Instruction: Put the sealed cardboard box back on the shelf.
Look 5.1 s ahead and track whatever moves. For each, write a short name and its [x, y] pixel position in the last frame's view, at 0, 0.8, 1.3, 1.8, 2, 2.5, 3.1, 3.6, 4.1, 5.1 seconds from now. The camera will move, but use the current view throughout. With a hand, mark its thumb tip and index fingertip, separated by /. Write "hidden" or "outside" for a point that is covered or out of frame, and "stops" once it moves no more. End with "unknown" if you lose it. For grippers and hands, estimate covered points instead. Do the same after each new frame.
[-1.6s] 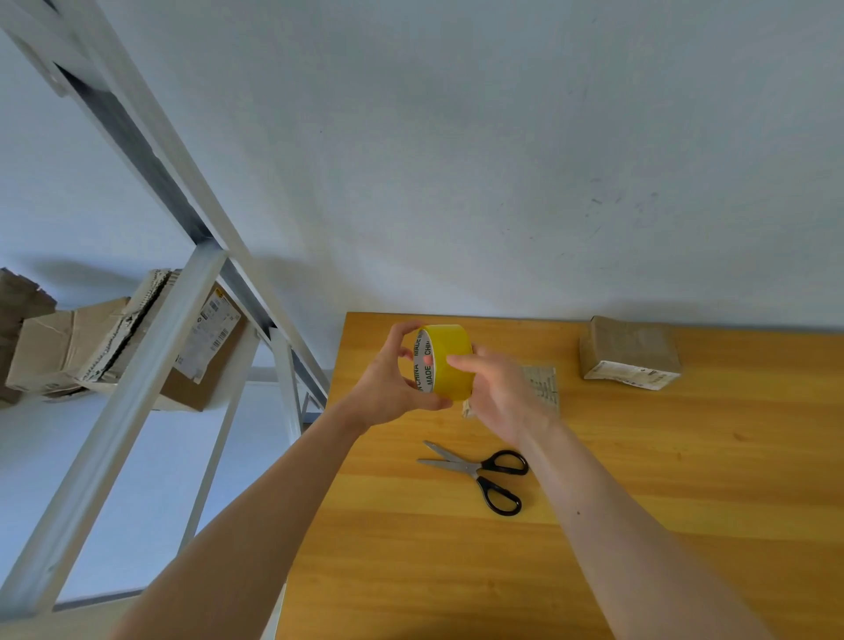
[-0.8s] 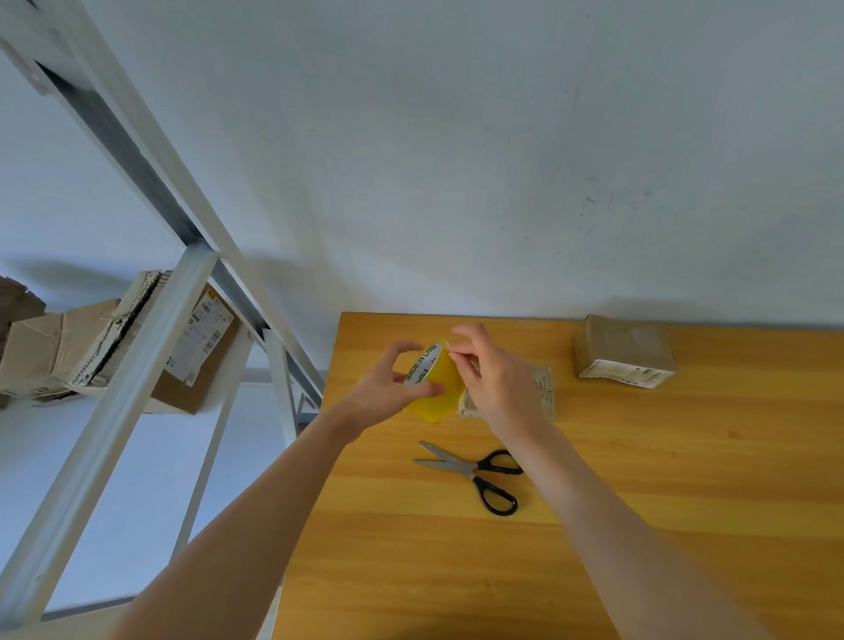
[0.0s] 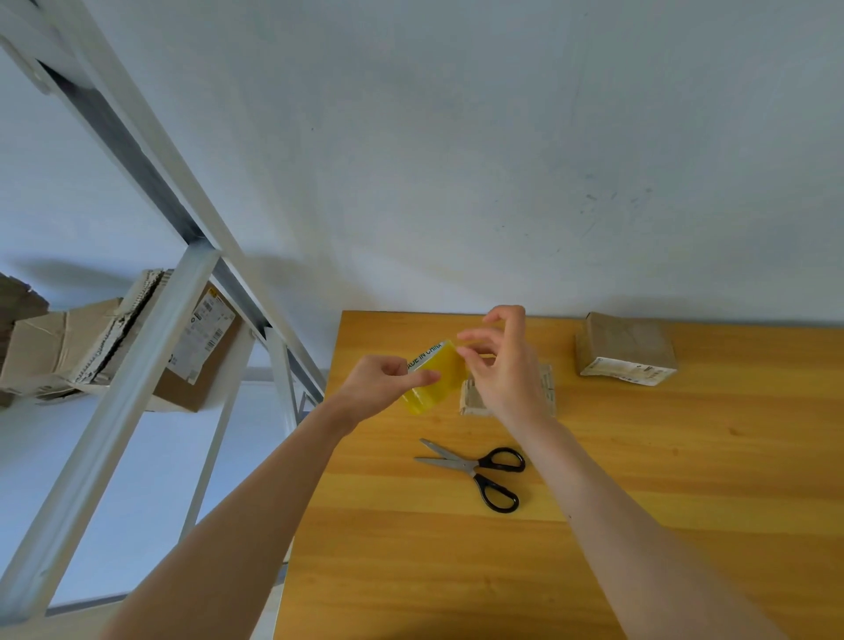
yellow tape roll: [434, 377] [436, 357] [438, 345] [440, 346] [437, 348] [440, 350] [432, 354] [430, 377] stops
left hand: [438, 370]/[396, 384] [441, 370]/[406, 383] [446, 390]/[431, 390] [442, 392]/[429, 392] [443, 392]/[429, 392] [445, 397]/[435, 391] [444, 383]/[420, 388] [443, 392]/[411, 399] [437, 375]/[415, 392] [439, 360]/[414, 380]
right hand: [459, 345]/[482, 320] [460, 336]/[469, 331] [440, 348]/[432, 346] [440, 341]/[430, 335] [443, 346]/[429, 336] [440, 371]/[430, 346] [454, 347]/[458, 319] [445, 361]/[447, 341] [453, 351]/[468, 337] [465, 352]/[462, 338]

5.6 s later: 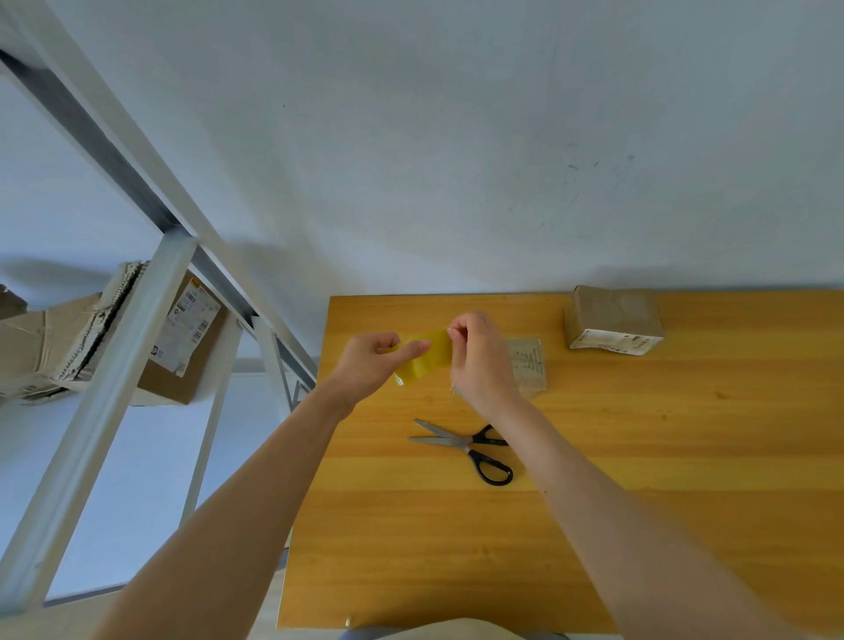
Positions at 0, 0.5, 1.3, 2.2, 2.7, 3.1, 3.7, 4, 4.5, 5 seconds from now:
yellow tape roll: [421, 358] [418, 355] [421, 358] [421, 347] [398, 357] [393, 350] [395, 359] [400, 358] [400, 356] [393, 354]
small cardboard box with black print: [514, 367] [514, 367] [514, 367] [514, 367] [514, 367] [514, 367] [514, 367] [514, 367] [514, 367] [474, 294]
left hand: [427, 339]/[397, 359] [422, 334]/[397, 360] [417, 342]/[401, 362] [432, 323]/[401, 347] [420, 343]/[382, 349] [421, 334]/[402, 328] [421, 342]/[402, 343] [422, 343]/[404, 339] [427, 342]/[407, 336] [423, 345]/[402, 342]
right hand: [453, 327]/[449, 332] [439, 327]/[444, 331] [450, 339]/[462, 328] [468, 328]/[467, 328] [477, 344]/[478, 340] [474, 346]/[477, 354] [473, 347]/[478, 362] [470, 345]/[482, 362] [450, 355]/[470, 310] [453, 387]/[452, 320]

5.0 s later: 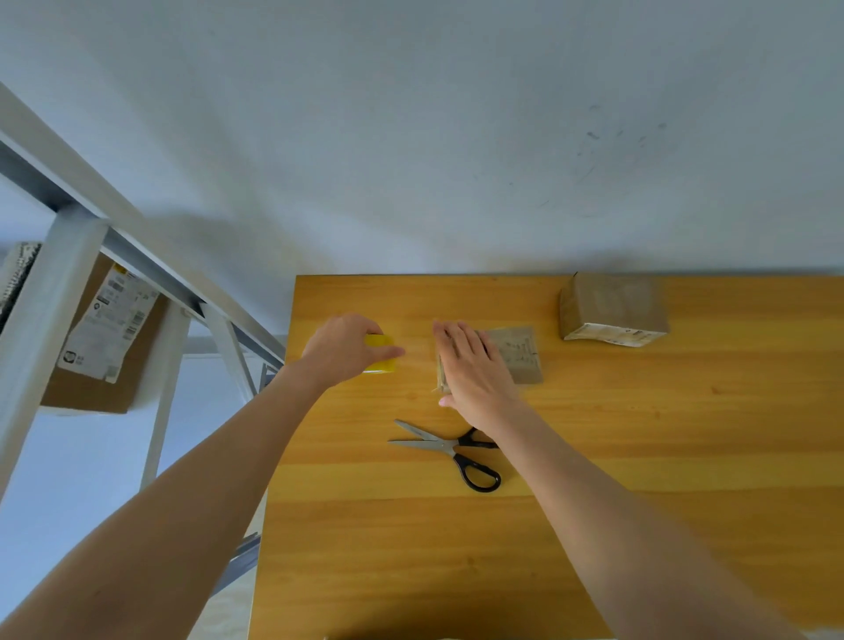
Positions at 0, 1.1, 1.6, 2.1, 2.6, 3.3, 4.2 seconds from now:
yellow tape roll: [371, 352] [349, 338] [377, 357] [393, 368] [410, 371] [431, 359] [489, 347]
small cardboard box with black print: [491, 359] [437, 364] [460, 377] [475, 377] [488, 379] [467, 390] [489, 396]
left hand: [405, 344]/[380, 336] [392, 338]/[366, 322] [421, 358]/[393, 330] [444, 364]/[414, 347] [466, 364]/[433, 346] [438, 375]/[435, 322] [469, 349]/[470, 342]
right hand: [438, 388]/[438, 314] [444, 392]/[460, 323] [464, 406]/[493, 321] [481, 408]/[507, 322] [489, 420]/[504, 311] [466, 398]/[470, 318] [498, 404]/[507, 332]

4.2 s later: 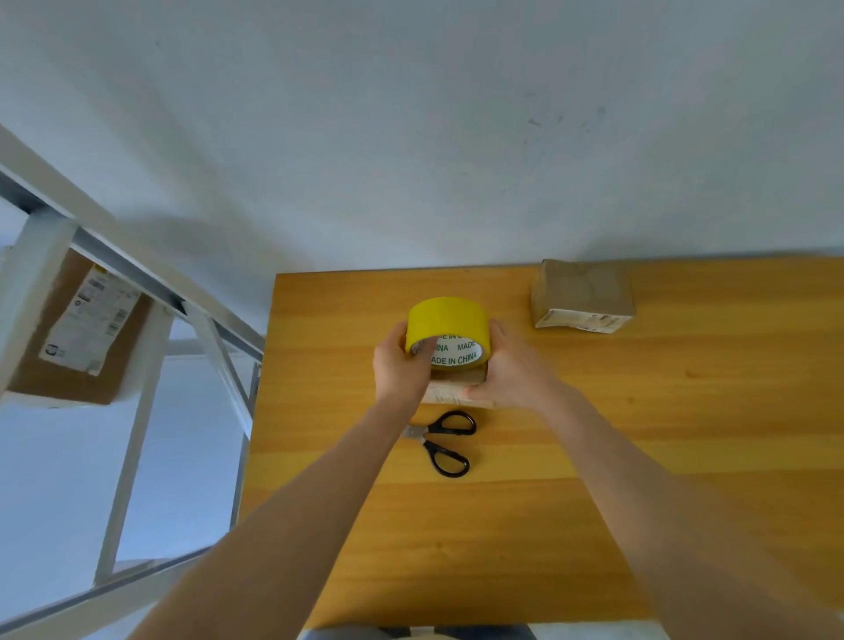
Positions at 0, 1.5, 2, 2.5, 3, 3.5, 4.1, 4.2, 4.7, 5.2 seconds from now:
yellow tape roll: [448, 333] [392, 343] [391, 346] [386, 346] [394, 309] [428, 314] [375, 321] [375, 323] [382, 333] [386, 342]
small cardboard box with black print: [456, 383] [468, 360] [458, 354] [461, 360] [410, 363] [428, 375] [458, 360] [458, 360] [459, 362] [450, 363]
left hand: [429, 335]/[430, 328] [357, 349]/[375, 316] [355, 354]/[371, 322] [358, 355]/[374, 296] [362, 310]/[360, 265] [390, 308]/[397, 283] [344, 316]/[362, 282] [347, 319]/[363, 287] [353, 331]/[367, 300] [357, 338]/[370, 306]
right hand: [460, 388]/[470, 319] [483, 398]/[498, 336] [418, 395]/[442, 301] [413, 381]/[424, 323] [404, 368]/[428, 315] [422, 377]/[434, 321] [463, 392]/[477, 331] [463, 392]/[476, 331] [462, 394]/[481, 326] [401, 380]/[433, 297]

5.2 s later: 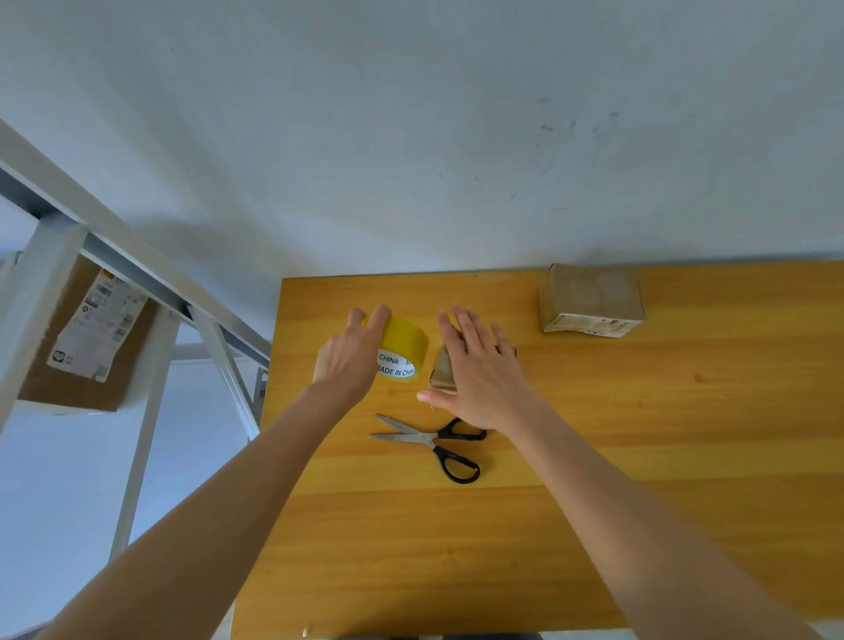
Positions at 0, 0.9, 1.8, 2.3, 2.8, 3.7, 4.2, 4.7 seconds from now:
yellow tape roll: [396, 347] [410, 340] [416, 358] [418, 362] [413, 360] [412, 364] [410, 359] [403, 368]
small cardboard box with black print: [464, 368] [505, 378] [509, 387] stops
black-handled scissors: [434, 439] [434, 439] [434, 439] [432, 440] [460, 447] [493, 402] [505, 407] [506, 407]
left hand: [366, 343]/[380, 311] [393, 325]/[467, 301] [409, 332]/[484, 314] [409, 336]/[462, 308] [408, 338]/[455, 312] [410, 345]/[449, 321] [463, 352]/[448, 333] [444, 365]/[450, 346]
right hand: [412, 385]/[444, 301] [488, 390]/[513, 328] [477, 413]/[488, 374] [458, 470]/[463, 437] [456, 472]/[477, 448] [485, 401]/[475, 440] [494, 413]/[500, 453] [491, 418]/[516, 455]

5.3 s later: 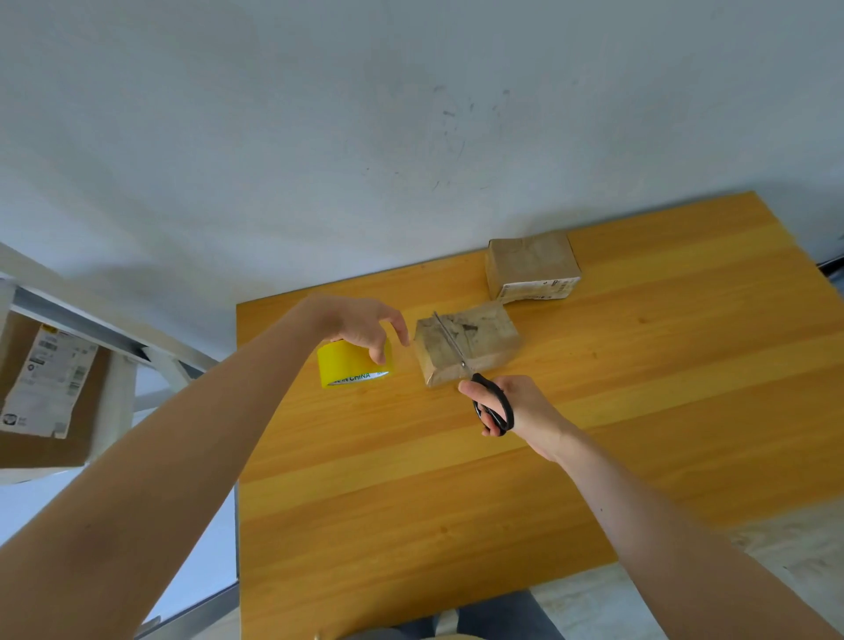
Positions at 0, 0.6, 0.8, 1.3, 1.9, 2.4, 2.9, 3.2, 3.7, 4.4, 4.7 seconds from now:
yellow tape roll: [355, 359] [334, 381] [322, 394] [346, 400] [343, 419] stops
small cardboard box with black print: [467, 342] [467, 342] [467, 342] [467, 342] [467, 342] [467, 342] [467, 342] [467, 342] [471, 322] [467, 311] [463, 310]
black-handled scissors: [471, 373] [444, 442] [439, 466] [431, 464] [431, 468] [440, 457] [437, 452] [441, 453] [431, 453] stops
left hand: [383, 361]/[409, 343] [367, 371]/[363, 357] [364, 372]/[337, 374] [366, 400]/[368, 371] [384, 415]/[386, 406] [443, 439]/[438, 421] [437, 440]/[439, 419] [430, 417]/[437, 389] [469, 387]/[440, 309] [459, 371]/[433, 325] [465, 367]/[426, 310]
right hand: [455, 382]/[483, 411] [428, 467]/[466, 455] [427, 495]/[469, 475] [438, 467]/[451, 439] [447, 465]/[444, 438] [445, 451]/[441, 424] [453, 448]/[441, 423] [472, 486]/[464, 455] [467, 396]/[478, 313] [456, 378]/[458, 299] [459, 372]/[470, 292]

